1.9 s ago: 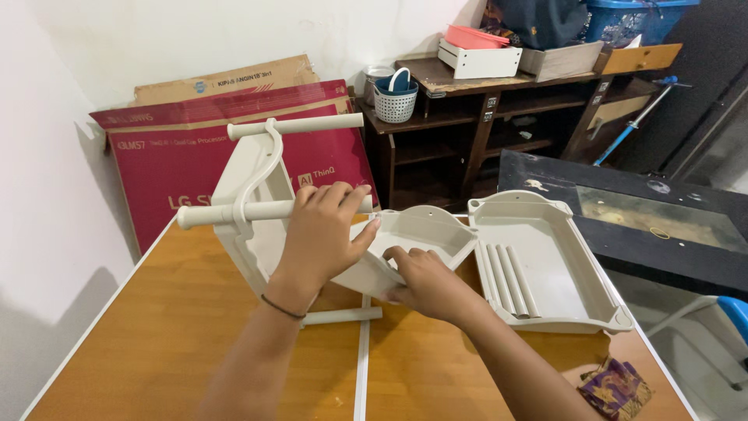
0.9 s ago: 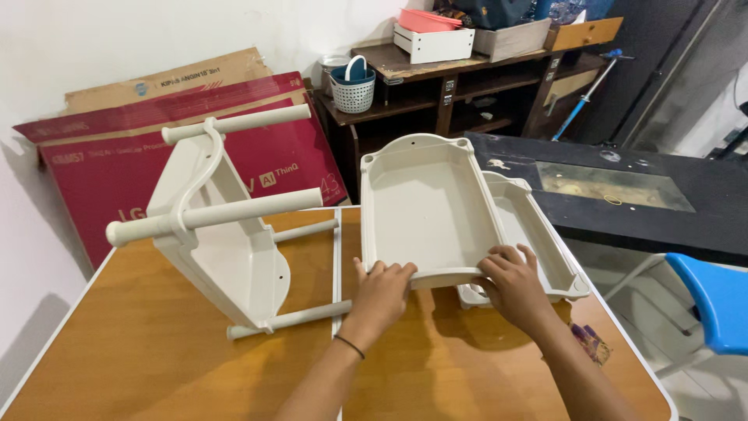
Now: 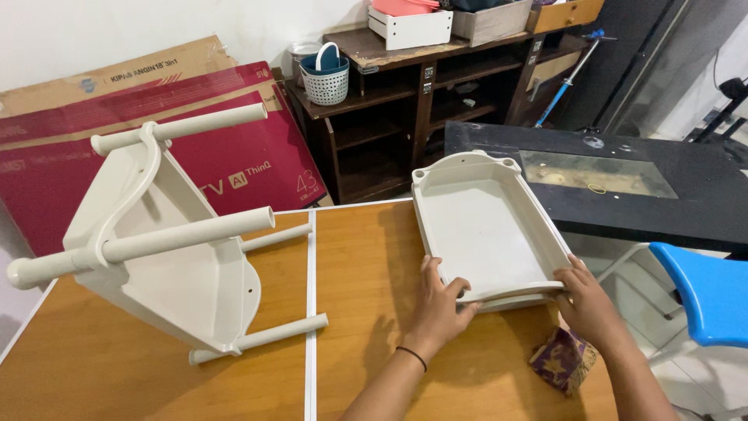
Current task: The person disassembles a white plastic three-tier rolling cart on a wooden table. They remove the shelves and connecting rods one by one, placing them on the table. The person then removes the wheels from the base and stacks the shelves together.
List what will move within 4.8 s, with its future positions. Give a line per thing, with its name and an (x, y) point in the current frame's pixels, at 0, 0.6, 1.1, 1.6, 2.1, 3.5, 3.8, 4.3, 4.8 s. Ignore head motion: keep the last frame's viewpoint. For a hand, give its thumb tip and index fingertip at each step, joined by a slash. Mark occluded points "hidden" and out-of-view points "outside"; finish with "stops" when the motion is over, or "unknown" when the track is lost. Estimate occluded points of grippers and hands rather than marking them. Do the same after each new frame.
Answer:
white plastic base tray with feet: (169, 251) (169, 251) (169, 251) (176, 266) (206, 256) (303, 269) (335, 264) (312, 270) (305, 259)
white plastic connecting rod: (189, 234) (189, 234) (189, 234) (193, 238) (256, 219) (324, 312) (385, 304) (392, 293) (373, 284)
white plastic connecting rod: (283, 331) (283, 331) (283, 331) (268, 344) (281, 335) (173, 289) (228, 314) (208, 329) (208, 329)
white plastic connecting rod: (276, 236) (276, 236) (276, 236) (267, 245) (268, 238) (277, 169) (280, 172) (225, 181) (225, 181)
white plastic connecting rod: (210, 120) (210, 120) (210, 120) (205, 128) (232, 120) (379, 185) (385, 173) (331, 164) (331, 164)
short white plastic cart foot: (43, 268) (43, 268) (43, 268) (19, 275) hidden hidden (381, 359) (366, 335) (366, 335)
left hand: (479, 306)/(465, 292) (448, 323)/(435, 274) (389, 302)/(390, 278) (92, 251)/(63, 230) (181, 236)/(152, 221) (339, 367)/(312, 324) (339, 352)/(332, 318) (351, 344)/(328, 353) (348, 326)/(350, 307)
right hand: (561, 293)/(555, 280) (550, 292)/(554, 273) (482, 295)/(470, 262) (270, 249)/(284, 201) (313, 190)/(306, 198) (333, 286)/(322, 264) (395, 278)/(372, 280) (417, 273)/(386, 295) (377, 296)/(367, 290)

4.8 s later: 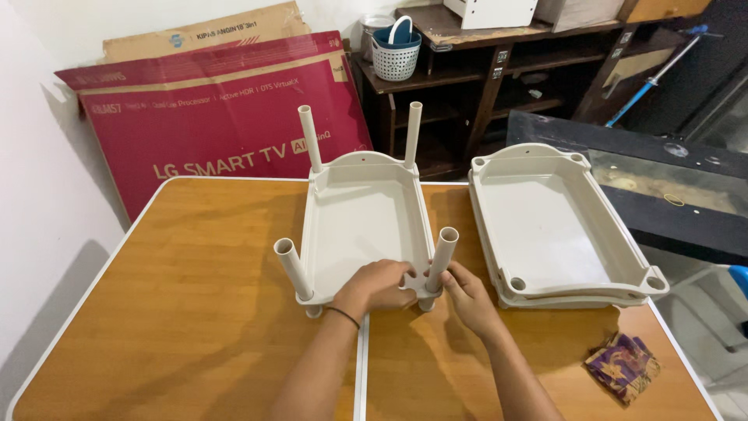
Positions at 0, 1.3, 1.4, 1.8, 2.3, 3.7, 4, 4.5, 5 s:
white plastic base tray with feet: (366, 228) (367, 230) (365, 228) (368, 229) (366, 230) (377, 224) (348, 235) (344, 236) (353, 241)
white plastic connecting rod: (441, 261) (444, 264) (451, 259) (498, 222) (504, 240) (500, 246) stops
white plastic connecting rod: (294, 270) (294, 270) (294, 270) (294, 270) (294, 270) (341, 272) (347, 288) (394, 278) (420, 274)
white plastic connecting rod: (311, 138) (311, 138) (311, 138) (311, 138) (311, 138) (296, 147) (244, 174) (226, 212) (242, 220)
white plastic connecting rod: (413, 134) (413, 134) (413, 134) (413, 134) (413, 134) (394, 125) (336, 131) (299, 140) (306, 143)
left hand: (413, 297)/(414, 279) (423, 305)/(403, 308) (423, 306)/(401, 308) (425, 301)/(406, 301) (428, 302)/(410, 300) (345, 294)/(336, 274) (353, 307)/(343, 287) (397, 302)/(389, 283) (371, 297)/(364, 295)
right hand: (443, 273)/(430, 266) (428, 282)/(439, 275) (439, 281)/(438, 267) (497, 246)/(500, 239) (510, 251)/(518, 253) (422, 283)/(424, 269) (418, 271)/(411, 252) (426, 265)/(426, 243) (436, 278)/(436, 258)

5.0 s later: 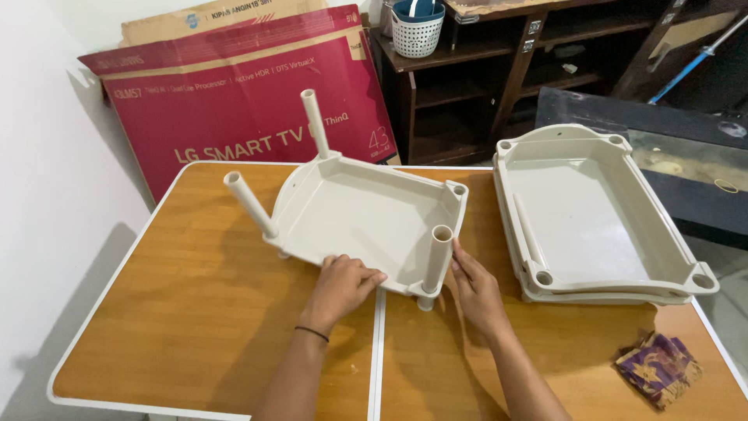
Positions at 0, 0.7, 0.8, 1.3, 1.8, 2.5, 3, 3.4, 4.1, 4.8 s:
white plastic base tray with feet: (368, 225) (344, 246) (345, 244) (351, 238) (349, 237) (349, 239) (350, 236) (358, 237) (392, 238) (390, 224)
white plastic connecting rod: (436, 260) (445, 259) (447, 257) (453, 254) (452, 250) (455, 251) (461, 222) (520, 197) (532, 218) (542, 229)
white plastic connecting rod: (251, 205) (225, 265) (225, 265) (225, 265) (225, 265) (225, 265) (225, 265) (225, 265) (225, 265) (275, 258)
white plastic connecting rod: (316, 123) (257, 158) (257, 158) (257, 158) (257, 158) (257, 158) (257, 158) (257, 158) (257, 158) (274, 159)
left hand: (386, 282)/(379, 280) (418, 292)/(397, 304) (419, 295)/(395, 308) (427, 298)/(402, 307) (427, 297)/(394, 308) (427, 297)/(391, 307) (428, 296)/(397, 296) (434, 298)/(397, 300) (439, 273)/(426, 278) (312, 266)/(303, 248)
right hand: (453, 264)/(454, 243) (442, 271)/(437, 257) (437, 266)/(433, 258) (436, 259)/(441, 260) (432, 248)/(438, 257) (429, 244)/(444, 258) (445, 234)/(449, 219) (513, 218)/(536, 190) (499, 243)/(502, 229) (441, 273)/(432, 261)

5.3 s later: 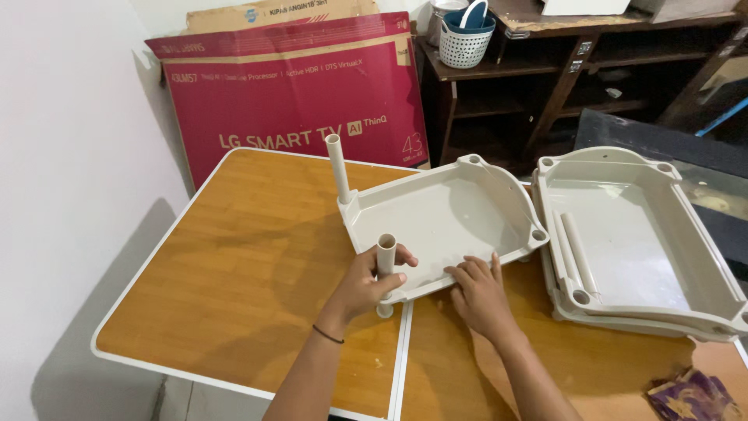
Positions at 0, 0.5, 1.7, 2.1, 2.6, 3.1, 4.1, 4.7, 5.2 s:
white plastic connecting rod: (386, 263) (380, 255) (386, 239) (433, 234) (591, 227) (588, 247) (592, 260) stops
white plastic connecting rod: (339, 168) (338, 169) (348, 161) (348, 161) (355, 159) (345, 164) (331, 174) (348, 220) (360, 250)
left hand: (404, 275)/(407, 260) (405, 242)/(393, 263) (394, 239)/(393, 219) (442, 233)/(436, 220) (497, 282)/(494, 263) (492, 282)/(487, 267) (385, 274)/(372, 252) (416, 293)/(410, 282) (373, 266)/(368, 263)
right hand: (457, 291)/(449, 270) (431, 291)/(444, 284) (431, 286)/(437, 275) (453, 283)/(452, 267) (601, 261)/(615, 265) (590, 260)/(607, 263) (458, 260)/(472, 249) (498, 256)/(500, 237) (504, 256)/(512, 236)

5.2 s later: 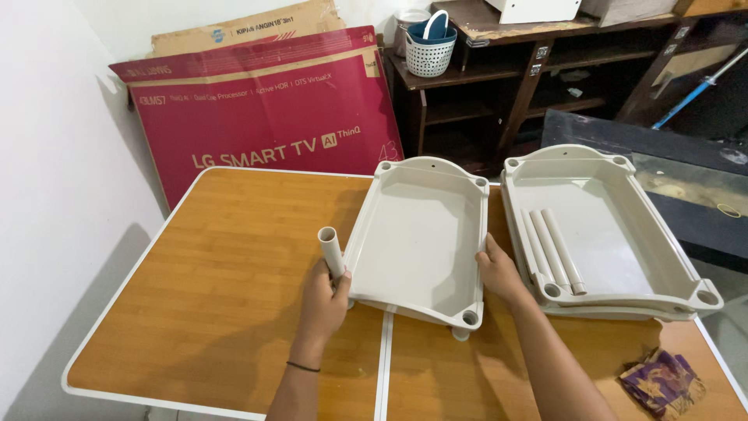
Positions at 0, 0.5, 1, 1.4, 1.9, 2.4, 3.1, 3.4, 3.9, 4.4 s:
white plastic base tray with feet: (418, 240) (429, 233) (429, 230) (431, 228) (428, 228) (426, 227) (434, 228) (432, 229) (423, 228) (422, 229)
white plastic connecting rod: (333, 256) (362, 266) (370, 264) (372, 264) (356, 245) (449, 225) (595, 207) (581, 241) stops
left hand: (348, 271)/(344, 268) (381, 280)/(373, 273) (373, 290)/(371, 268) (375, 288)/(374, 281) (373, 270)/(360, 260) (445, 264)/(428, 248) (548, 280)/(541, 256) (544, 284)/(531, 257) (470, 258)/(462, 252) (398, 264)/(397, 268)
right hand: (479, 251)/(486, 231) (455, 267)/(456, 263) (469, 257)/(469, 266) (427, 285)/(440, 296) (425, 285)/(444, 299) (468, 244)/(457, 232) (587, 224)/(596, 213) (581, 239)/(590, 230) (512, 236)/(514, 233) (479, 278)/(490, 244)

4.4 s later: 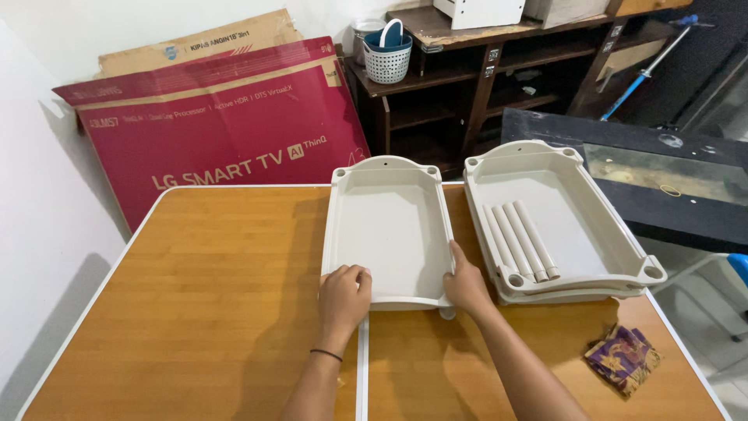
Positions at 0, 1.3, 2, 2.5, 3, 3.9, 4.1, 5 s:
white plastic base tray with feet: (388, 234) (400, 206) (407, 199) stops
short white plastic cart foot: (446, 312) (445, 246) (437, 253) (434, 253) (430, 252) (433, 252) (432, 251) (464, 229)
left hand: (367, 272)/(366, 276) (386, 286)/(394, 280) (403, 232)/(405, 246) (400, 231)/(406, 247) (400, 229)/(407, 242) (396, 226)/(404, 244) stops
right hand: (450, 276)/(457, 242) (439, 228)/(443, 254) (435, 238)/(423, 261) (429, 250)/(433, 262) (434, 233)/(447, 268) (427, 265)/(438, 243) (434, 261)/(441, 239) (464, 241)/(478, 227)

